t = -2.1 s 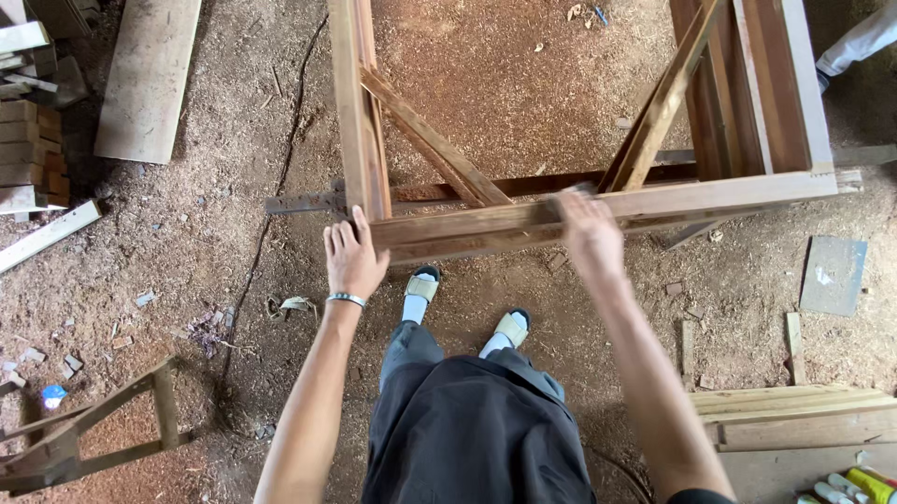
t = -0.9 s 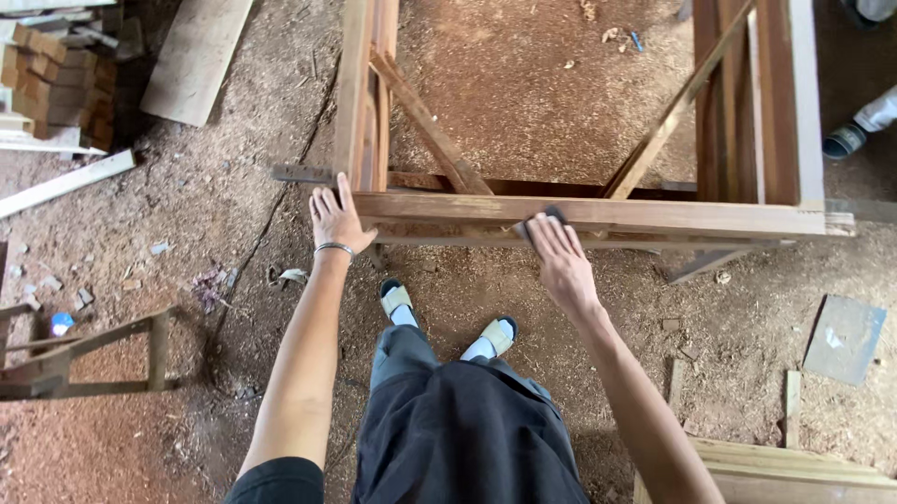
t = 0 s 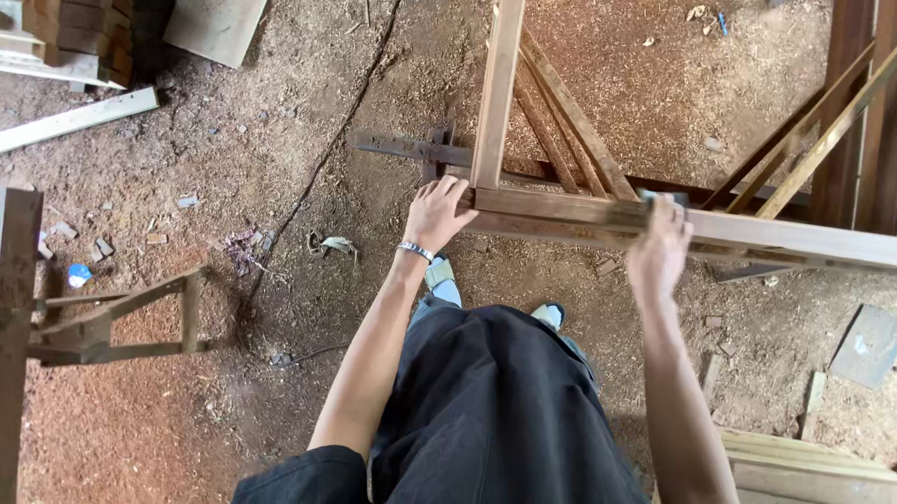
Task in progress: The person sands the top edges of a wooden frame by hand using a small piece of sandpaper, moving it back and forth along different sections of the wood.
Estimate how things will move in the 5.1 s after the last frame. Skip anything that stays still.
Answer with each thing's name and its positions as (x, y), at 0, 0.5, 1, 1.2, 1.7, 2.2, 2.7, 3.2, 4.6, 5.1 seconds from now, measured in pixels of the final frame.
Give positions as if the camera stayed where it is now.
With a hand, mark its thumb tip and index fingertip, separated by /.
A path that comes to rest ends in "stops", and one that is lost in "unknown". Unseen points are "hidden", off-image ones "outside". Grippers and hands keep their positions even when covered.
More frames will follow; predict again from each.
small dark piece of sandpaper: (663, 204) (508, 208) (492, 176) (487, 204) (496, 210) (503, 210) (498, 206) (490, 188) (537, 188) (557, 196)
right hand: (653, 230)/(662, 197) (518, 233)/(504, 196) (497, 203)/(487, 165) (496, 232)/(487, 193) (497, 238)/(490, 198) (504, 240)/(497, 198) (501, 236)/(492, 193) (491, 218)/(483, 177) (534, 217)/(529, 177) (555, 220)/(552, 184)

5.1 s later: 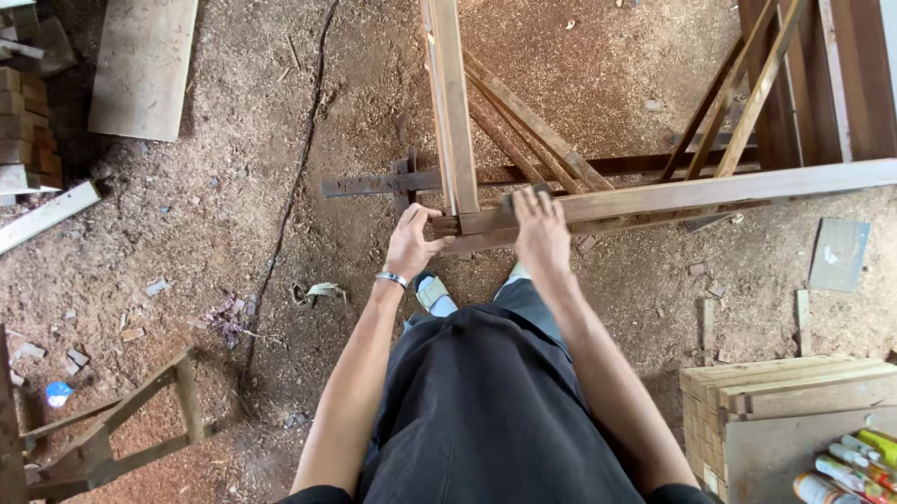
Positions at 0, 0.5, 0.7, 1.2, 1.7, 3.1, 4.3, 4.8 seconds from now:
small dark piece of sandpaper: (527, 200) (510, 203) (575, 195) (567, 202) (566, 200) (542, 202) (600, 193) (618, 193)
right hand: (532, 222)/(518, 190) (516, 230)/(503, 195) (579, 213)/(562, 185) (591, 222)/(568, 183) (582, 216)/(563, 190) (568, 237)/(548, 192) (598, 222)/(602, 181) (600, 225)/(597, 177)

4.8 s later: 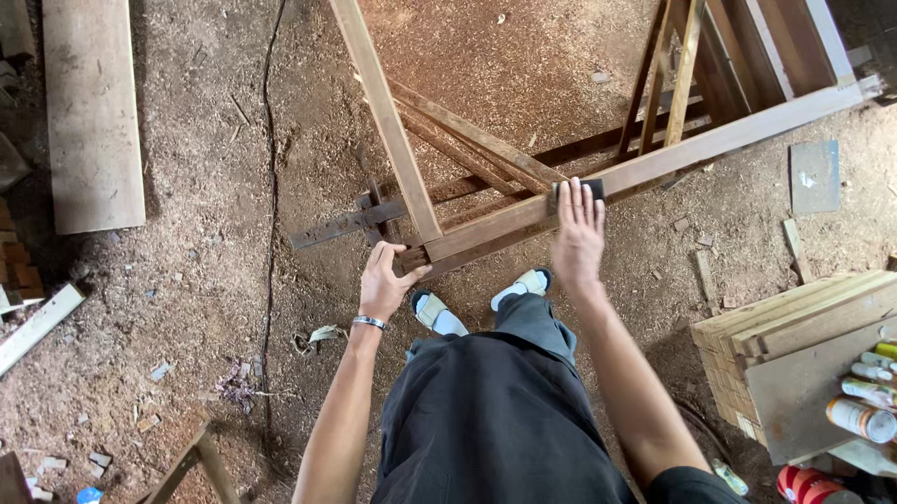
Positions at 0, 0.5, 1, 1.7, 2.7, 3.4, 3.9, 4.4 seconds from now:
small dark piece of sandpaper: (576, 195) (648, 184) (640, 180) (792, 145) (701, 173) (725, 162) (628, 207) (676, 184)
left hand: (430, 269)/(402, 253) (434, 264)/(406, 246) (453, 264)/(418, 242) (462, 273)/(420, 254) (465, 278)/(425, 261) (465, 276)/(418, 258) (468, 272)/(424, 255) (473, 272)/(427, 257)
right hand: (567, 228)/(552, 183) (628, 203)/(623, 171) (652, 199)/(633, 173) (771, 164)/(763, 145) (723, 198)/(686, 173) (732, 186)/(717, 158) (646, 220)/(613, 200) (679, 201)/(664, 174)

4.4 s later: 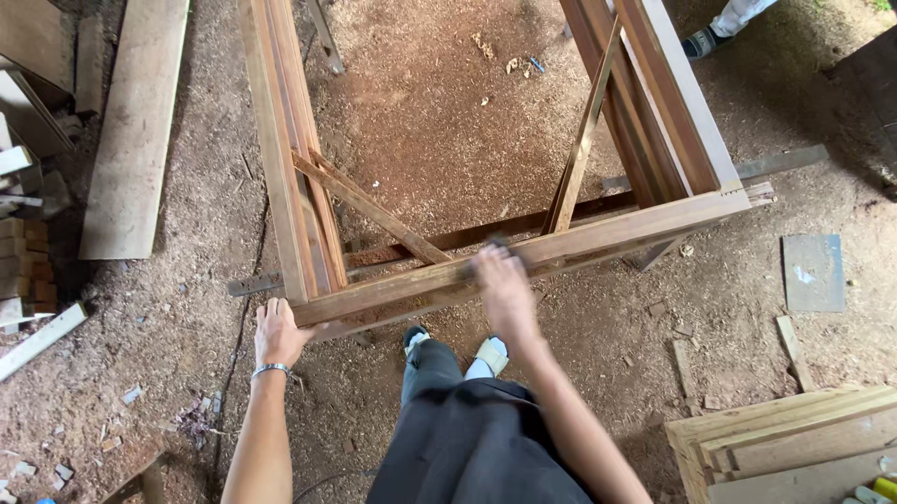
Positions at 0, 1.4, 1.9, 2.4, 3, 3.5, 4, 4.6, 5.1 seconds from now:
small dark piece of sandpaper: (493, 260) (463, 280) (430, 290) (514, 261) (502, 256) (491, 260) (441, 269) (428, 271) (505, 255)
left hand: (327, 329)/(286, 311) (328, 334)/(285, 317) (326, 338)/(286, 320) (319, 338)/(280, 322) (305, 330)/(273, 313) (306, 323)/(276, 304) (311, 322)/(279, 307) (311, 327)/(272, 304) (309, 338)/(261, 307)
right hand: (496, 276)/(483, 251) (464, 299)/(458, 277) (415, 308)/(414, 279) (491, 266)/(504, 242) (486, 264)/(495, 240) (473, 274)/(479, 249) (428, 285)/(432, 261) (419, 287)/(424, 262) (489, 267)/(500, 241)

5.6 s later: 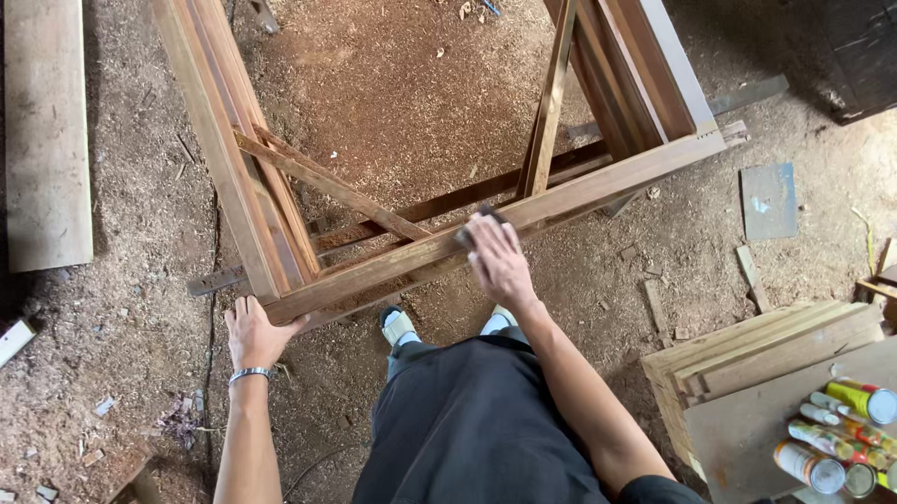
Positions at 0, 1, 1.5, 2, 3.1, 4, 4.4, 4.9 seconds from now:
small dark piece of sandpaper: (482, 230) (453, 238) (476, 222) (578, 188) (551, 235) (551, 189) stops
right hand: (486, 243)/(484, 218) (448, 260)/(449, 236) (466, 256)/(477, 210) (585, 205)/(574, 178) (570, 252)/(549, 234) (541, 219)/(538, 183) stops

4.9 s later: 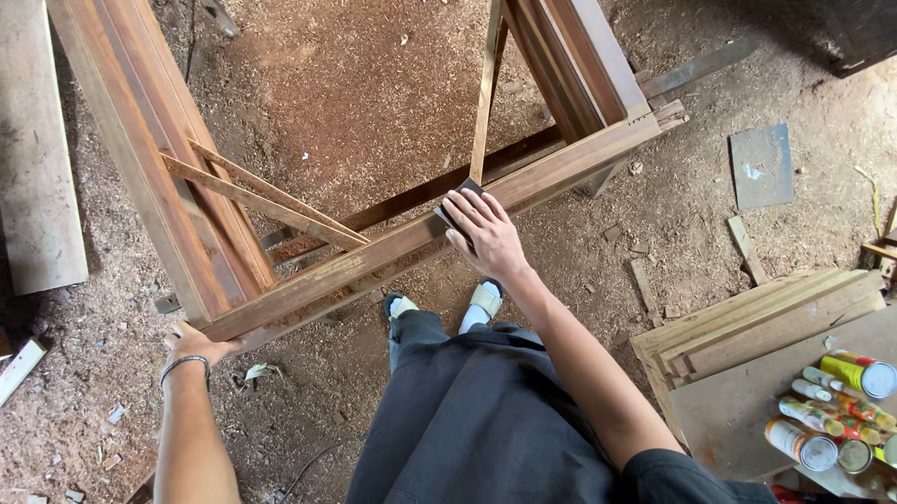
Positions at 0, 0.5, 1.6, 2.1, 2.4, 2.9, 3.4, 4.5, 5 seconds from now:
small dark piece of sandpaper: (461, 206) (479, 204) (439, 239) (415, 234) (524, 180) (444, 240) (393, 265) (506, 149) (495, 168)
left hand: (245, 346)/(171, 326) (239, 343)/(158, 310) (231, 357)/(161, 333) (233, 355)/(166, 336) (231, 353)/(161, 334) (232, 348)/(153, 327) (231, 350)/(146, 325) (223, 338)/(164, 323) (220, 334)/(153, 311)
right hand: (449, 233)/(446, 199) (472, 226)/(465, 195) (436, 265)/(427, 238) (406, 248)/(406, 226) (513, 194)/(506, 174) (456, 262)/(435, 237) (403, 281)/(381, 256) (489, 170)/(495, 142) (490, 184)/(497, 158)

